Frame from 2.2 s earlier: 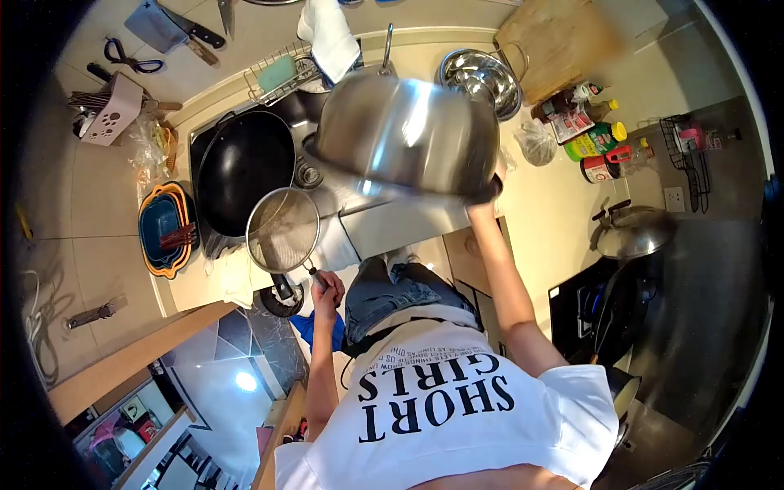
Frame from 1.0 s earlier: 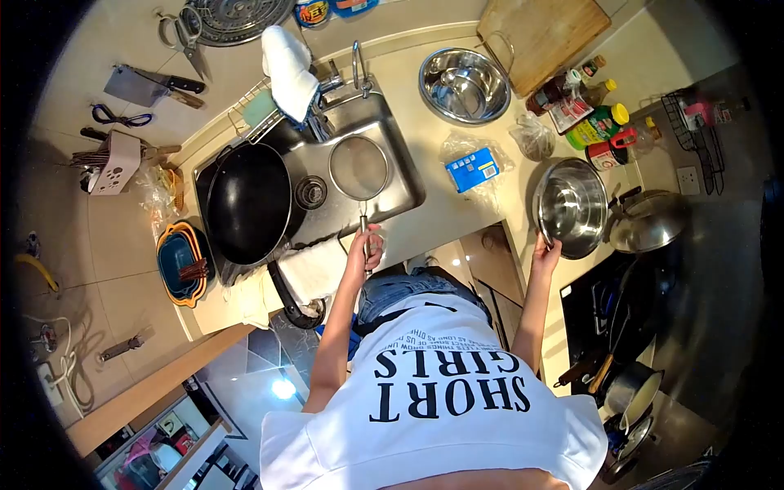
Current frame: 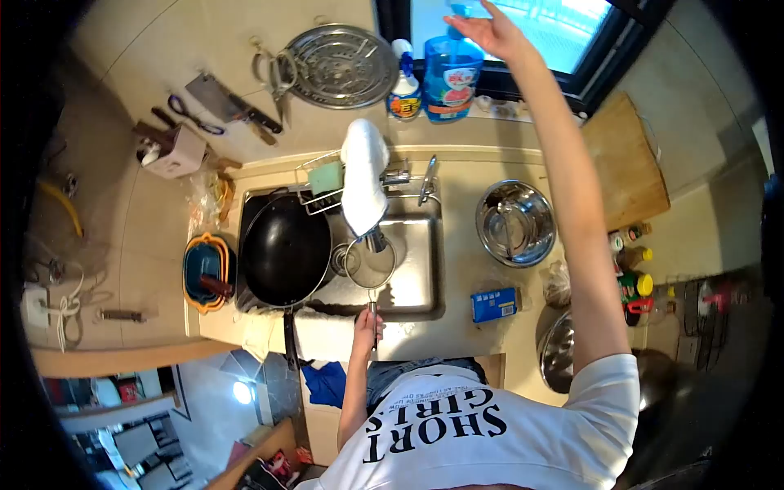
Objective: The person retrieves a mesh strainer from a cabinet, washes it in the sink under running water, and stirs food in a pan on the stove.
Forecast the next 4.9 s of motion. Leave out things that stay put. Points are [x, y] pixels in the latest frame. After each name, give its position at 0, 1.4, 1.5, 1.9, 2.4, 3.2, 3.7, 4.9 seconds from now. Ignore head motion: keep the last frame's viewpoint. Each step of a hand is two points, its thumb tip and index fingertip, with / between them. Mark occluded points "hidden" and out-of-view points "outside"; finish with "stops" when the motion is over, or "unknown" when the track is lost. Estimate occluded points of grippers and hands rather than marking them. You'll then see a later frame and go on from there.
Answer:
mesh strainer with handle: [370, 261] [361, 289] [358, 292] [366, 295] [371, 288] [385, 279] [387, 284] [390, 256]
left hand: [373, 312]/[380, 308] [366, 345]/[365, 336] [364, 345]/[368, 337] [376, 342]/[385, 336] [375, 339]/[386, 340] [384, 325]/[394, 327] [379, 326]/[391, 329] [384, 298]/[380, 294]
right hand: [485, 0]/[456, 15] [432, 222]/[440, 249] [419, 244]/[421, 265] [364, 287]/[358, 271] [365, 318]/[350, 310] [384, 304]/[369, 299] [393, 273]/[385, 266] [380, 273]/[378, 271]

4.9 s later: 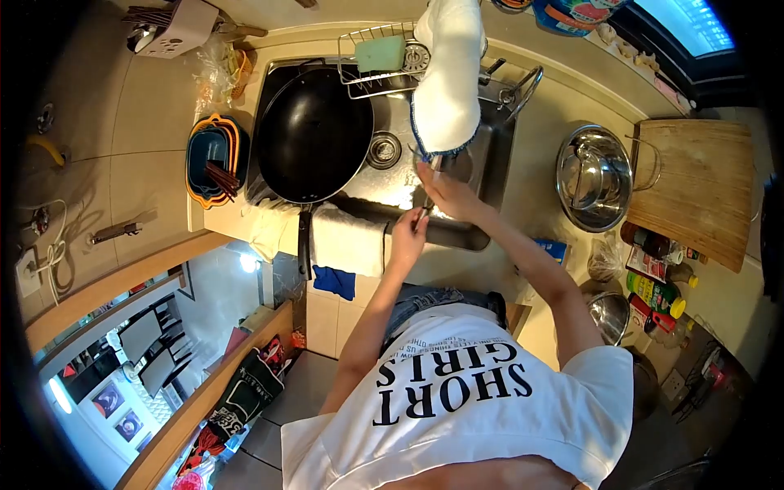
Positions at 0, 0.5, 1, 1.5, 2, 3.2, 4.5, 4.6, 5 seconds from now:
mesh strainer with handle: [446, 168] [433, 175] [416, 166] [423, 164] [429, 173] [438, 188] [436, 192] [435, 186] [443, 175]
left hand: [427, 218]/[423, 211] [422, 227]/[418, 219] [405, 220]/[402, 214] [414, 208]/[417, 214] [408, 214]/[411, 223] [421, 232]/[428, 239] [411, 231]/[420, 242] [422, 229]/[424, 237] [419, 206]/[428, 215]
right hand: [429, 185]/[426, 180] [430, 188]/[423, 175] [420, 184]/[407, 170] [442, 186]/[427, 176] [447, 184]/[435, 178] [436, 165]/[435, 166] [432, 159]/[428, 161] [426, 160]/[429, 168] [437, 192]/[428, 181]

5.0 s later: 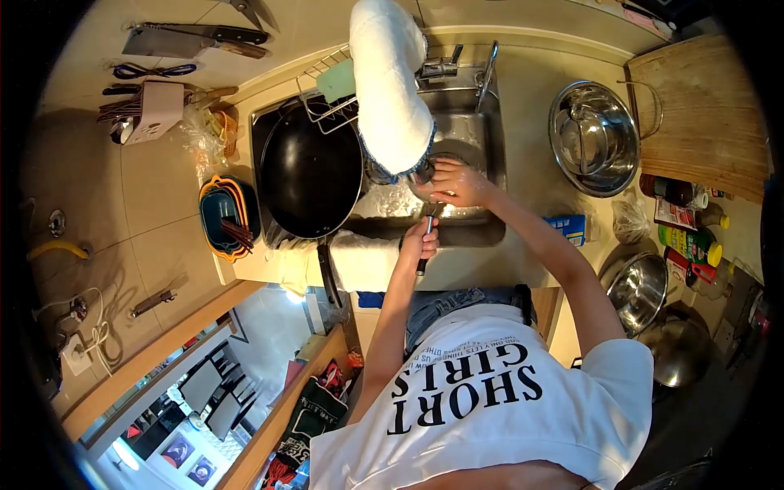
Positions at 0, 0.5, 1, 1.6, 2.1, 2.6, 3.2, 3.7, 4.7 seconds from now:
mesh strainer with handle: [439, 179] [420, 186] [440, 175] [420, 181] [425, 190] [430, 183] [439, 170] [421, 179] [445, 175]
left hand: [424, 215]/[435, 222] [421, 231]/[429, 239] [430, 229]/[435, 231] [428, 233]/[431, 229] [384, 178]/[402, 184] [392, 171]/[409, 170] [413, 174]/[421, 176] [407, 186]/[422, 195] [434, 180]/[430, 173]
right hand: [436, 198]/[424, 189] [406, 172]/[409, 154] [454, 143]/[441, 152] [427, 176]/[428, 170] [434, 158]/[440, 176] [447, 150]/[438, 162] [467, 146]/[447, 154] [422, 186]/[423, 154] [450, 178]/[455, 165]

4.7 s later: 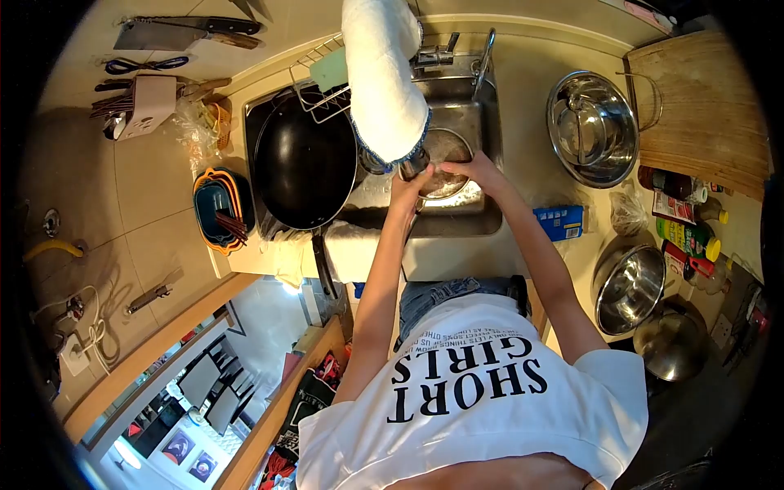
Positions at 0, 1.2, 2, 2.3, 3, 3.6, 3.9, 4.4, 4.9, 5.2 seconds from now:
mesh strainer with handle: [441, 164] [428, 173] [421, 176] [429, 172] [423, 143] [430, 151] [400, 161] [413, 175] [422, 193] [424, 192]
left hand: [429, 170]/[425, 162] [417, 172]/[419, 175] [444, 174]/[449, 181] [456, 170]/[460, 179] [426, 155]/[426, 150] [443, 184]/[450, 171] [437, 184]/[431, 167] [436, 171]/[427, 151] [437, 168]/[443, 161] [427, 170]/[424, 155]
right hand: [446, 167]/[451, 154] [435, 158]/[439, 140] [398, 162]/[405, 149] [406, 179]/[409, 150] [458, 185]/[445, 185] [468, 189]/[459, 209] [447, 193]/[448, 215] [456, 200]/[465, 223] [467, 215]/[475, 238] [470, 213]/[475, 236]

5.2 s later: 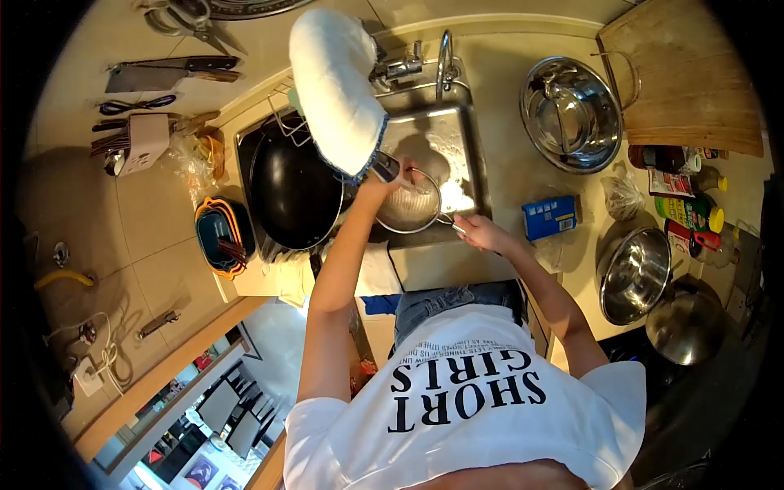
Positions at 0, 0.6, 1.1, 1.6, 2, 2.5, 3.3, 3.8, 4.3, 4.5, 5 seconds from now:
mesh strainer with handle: [408, 201] [413, 198] [425, 182] [435, 167] [438, 165] [420, 177] [387, 192] [397, 179] [415, 170] [404, 184] [386, 186]
shiny steel mixing bowl: [571, 115] [571, 115] [571, 115] [571, 115] [571, 115] [571, 115] [571, 115] [571, 115] [557, 117] [508, 146] [400, 187]
left hand: [413, 180]/[409, 166] [420, 173]/[416, 164] [412, 172]/[409, 177] [414, 159]/[413, 159] [410, 150]/[402, 142] [376, 161]/[380, 163] [383, 210]/[387, 205] [523, 155]/[504, 150] [531, 145]/[525, 139] [476, 187]/[485, 187] [401, 229]/[387, 217]
right hand: [455, 217]/[465, 239] [458, 220]/[466, 240] [469, 212]/[472, 222] [469, 208]/[467, 218] [467, 209]/[461, 219] [452, 218]/[452, 219] [441, 225]/[433, 207] [462, 220]/[449, 195] [490, 207]/[473, 181] [484, 210]/[473, 190] [439, 207]/[451, 211]

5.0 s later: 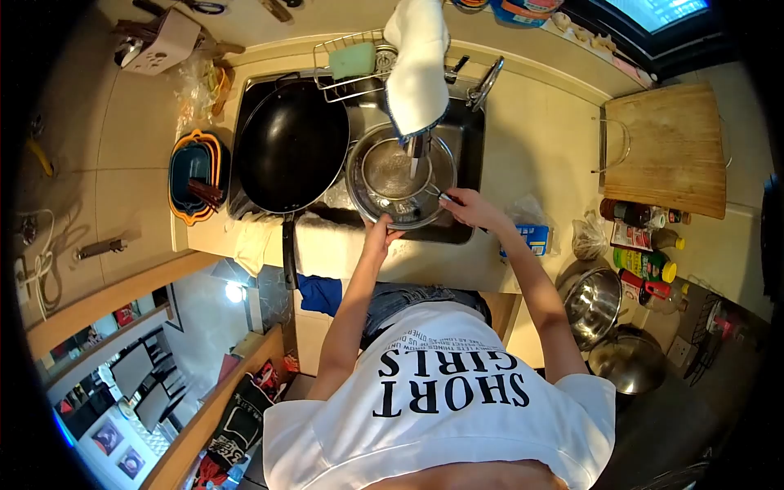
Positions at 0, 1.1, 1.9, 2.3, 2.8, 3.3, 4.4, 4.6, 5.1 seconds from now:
mesh strainer with handle: [397, 168] [402, 175] [408, 177] [410, 170] [396, 177] [414, 153] stops
shiny steel mixing bowl: [401, 176] [388, 160] [399, 158] stops
left hand: [389, 217]/[375, 204] [381, 199]/[344, 180] [380, 196]/[349, 171] [384, 198]/[354, 181] [374, 196]/[339, 177] [379, 196]/[345, 175] [384, 198]/[348, 178] [382, 197]/[353, 178] [380, 196]/[355, 177]
right hand: [442, 201]/[449, 208] [449, 188]/[453, 188] [452, 198]/[458, 202] [449, 193]/[450, 195] [439, 206]/[441, 216] [454, 190]/[456, 189] [445, 193]/[448, 192] [456, 183]/[460, 187] [452, 186]/[455, 186]

